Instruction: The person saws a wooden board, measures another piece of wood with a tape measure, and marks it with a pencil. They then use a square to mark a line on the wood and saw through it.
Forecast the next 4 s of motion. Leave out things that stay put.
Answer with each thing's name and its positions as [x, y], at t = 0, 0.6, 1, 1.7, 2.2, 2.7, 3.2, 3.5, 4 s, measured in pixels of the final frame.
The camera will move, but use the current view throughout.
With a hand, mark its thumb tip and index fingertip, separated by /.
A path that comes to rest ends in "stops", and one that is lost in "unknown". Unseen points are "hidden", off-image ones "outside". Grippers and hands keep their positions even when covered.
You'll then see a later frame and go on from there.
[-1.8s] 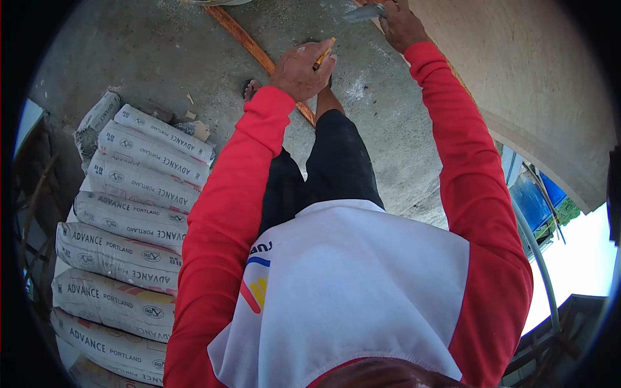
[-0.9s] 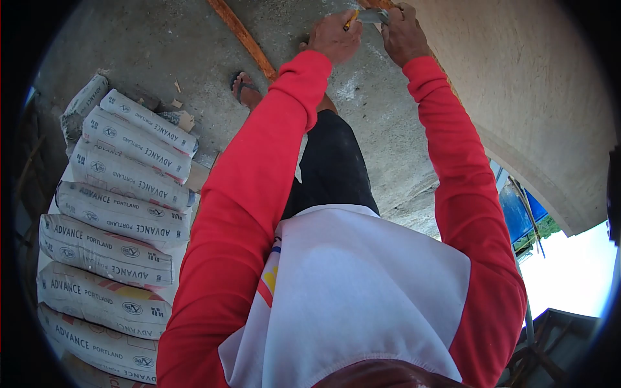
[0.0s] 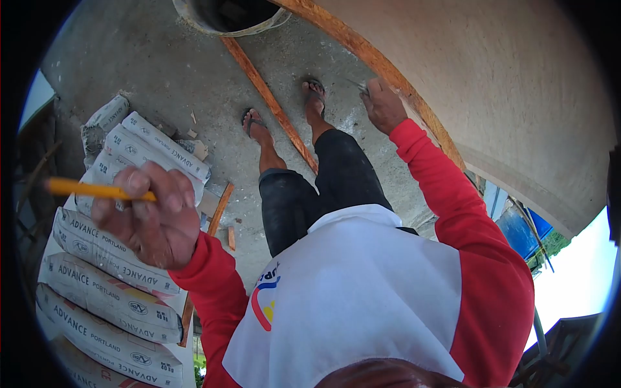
metal try square: [361, 88] [314, 81] [250, 133] hidden hidden hidden hidden hidden hidden
hand saw with dark handle: hidden hidden hidden outside outside hidden hidden [311, 90] [347, 71]
long wooden board: [349, 39] [349, 39] [349, 39] [349, 39] [349, 39] [349, 39] [349, 39] [306, 7] [299, 20]
right hand: [362, 96]/[368, 89] [317, 96]/[317, 84] [242, 146]/[245, 134] unknown

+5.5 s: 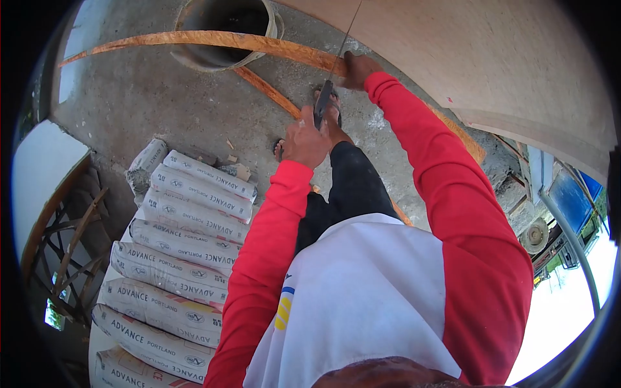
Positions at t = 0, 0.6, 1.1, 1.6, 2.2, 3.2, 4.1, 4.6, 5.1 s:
hand saw with dark handle: [330, 78] [328, 82] [329, 81] [330, 82] [319, 120] [314, 130] [327, 80] [318, 95] [313, 119]
long wooden board: [272, 47] [269, 51] [267, 57] [270, 55] [259, 56] [262, 55] [231, 53] [79, 141] [107, 150]
left hand: [320, 127]/[308, 115] [318, 138]/[307, 127] [316, 138]/[307, 125] [316, 141]/[306, 129] [307, 186]/[296, 170] [301, 203]/[290, 189] [315, 146]/[303, 132] [303, 175]/[292, 166] [300, 184]/[289, 167]
right hand: [342, 80]/[350, 67] [340, 87]/[347, 77] [339, 91]/[345, 81] [340, 92]/[347, 82] [342, 90]/[348, 80] [341, 91]/[348, 81] [346, 80]/[354, 67] [347, 78]/[355, 61] [340, 86]/[353, 70]

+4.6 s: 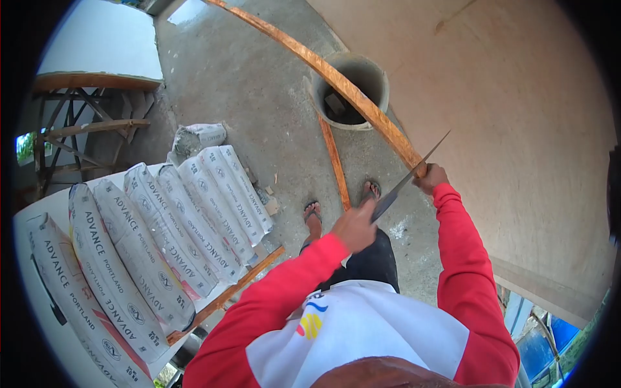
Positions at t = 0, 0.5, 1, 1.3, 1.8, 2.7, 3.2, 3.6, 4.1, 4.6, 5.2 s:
hand saw with dark handle: [405, 180] [395, 193] [390, 199] [416, 169] [419, 167] [394, 187] [409, 176] [370, 210] [387, 198] [393, 191] [407, 177]
long wooden board: [347, 90] [355, 104] [372, 113] [372, 120] [366, 123] [366, 123] [368, 121] [369, 121] [373, 120] [369, 121] [371, 116]
left hand: [368, 224]/[365, 214] [363, 228]/[362, 214] [352, 240]/[352, 225] [377, 212]/[375, 200] [381, 209]/[377, 198] [361, 222]/[359, 209] [373, 213]/[371, 199] [334, 245]/[334, 232] [345, 239]/[344, 223] [352, 233]/[348, 221] [366, 213]/[362, 201]
right hand: [416, 182]/[424, 173] [409, 185]/[419, 179] [414, 185]/[424, 178] [412, 185]/[423, 179] [403, 191]/[416, 185] [405, 192]/[416, 184] [410, 190]/[421, 182] [407, 189]/[420, 181] [421, 185]/[429, 177] [415, 186]/[424, 180] [415, 183]/[425, 177]

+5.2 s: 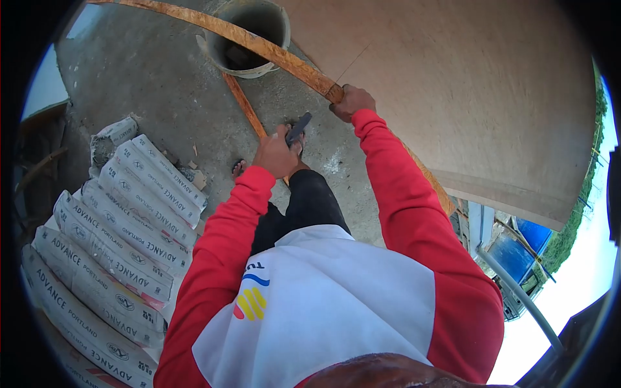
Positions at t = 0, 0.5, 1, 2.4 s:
hand saw with dark handle: [320, 101] [328, 93] [330, 92] [222, 256]
long wooden board: [269, 50] [264, 57] [268, 56] [180, 69]
left hand: [284, 151]/[276, 139] [298, 141]/[288, 132] [299, 140]/[290, 129] [232, 282]/[224, 282]
right hand: [332, 108]/[343, 99] [327, 115]/[338, 106] [328, 114]/[338, 106] [205, 43]/[230, 24]

